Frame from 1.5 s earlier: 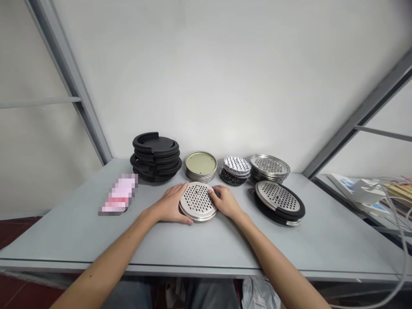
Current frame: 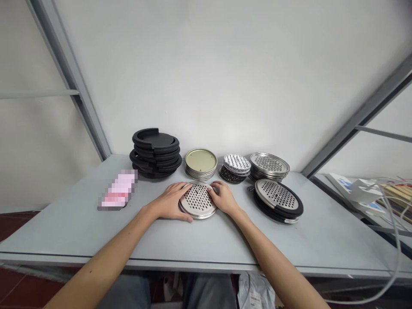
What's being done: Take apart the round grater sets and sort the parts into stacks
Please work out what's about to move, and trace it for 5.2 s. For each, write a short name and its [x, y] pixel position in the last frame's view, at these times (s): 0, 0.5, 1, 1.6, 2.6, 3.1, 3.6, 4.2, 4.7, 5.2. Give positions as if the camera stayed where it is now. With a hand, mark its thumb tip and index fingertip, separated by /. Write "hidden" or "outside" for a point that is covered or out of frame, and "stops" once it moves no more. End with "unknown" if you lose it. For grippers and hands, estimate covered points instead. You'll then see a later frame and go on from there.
round metal grater set with red and green base: [198, 199] [200, 194] [198, 185] [197, 176] [199, 179] [197, 175] [195, 191] [194, 177] [195, 180] [205, 188]
left hand: [191, 223]/[194, 184] [194, 209]/[193, 185] [188, 188]/[189, 183] [183, 179]/[184, 180] [186, 183]/[186, 173] [185, 177]/[183, 170] [191, 194]/[197, 183] [182, 176]/[184, 169] [182, 176]/[185, 171] [190, 192]/[190, 175]
right hand: [209, 188]/[208, 188] [213, 183]/[211, 182] [210, 187]/[210, 181] [207, 188]/[205, 177] [210, 186]/[214, 170] [214, 181]/[209, 175] [207, 194]/[201, 186] [210, 184]/[205, 178] [210, 184]/[204, 178] [218, 196]/[212, 188]

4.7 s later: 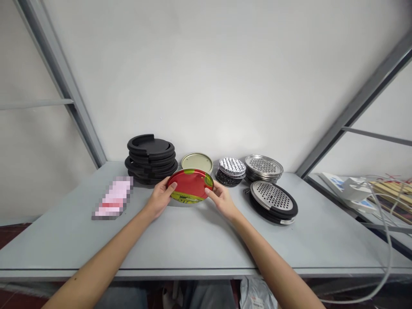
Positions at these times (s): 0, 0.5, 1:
round metal grater set with red and green base: [191, 185] [201, 192] [200, 200]
left hand: [177, 181]/[181, 176] [187, 197]/[186, 180] [190, 214]/[196, 201]
right hand: [205, 189]/[200, 183] [214, 201]/[207, 193] [207, 220]/[203, 208]

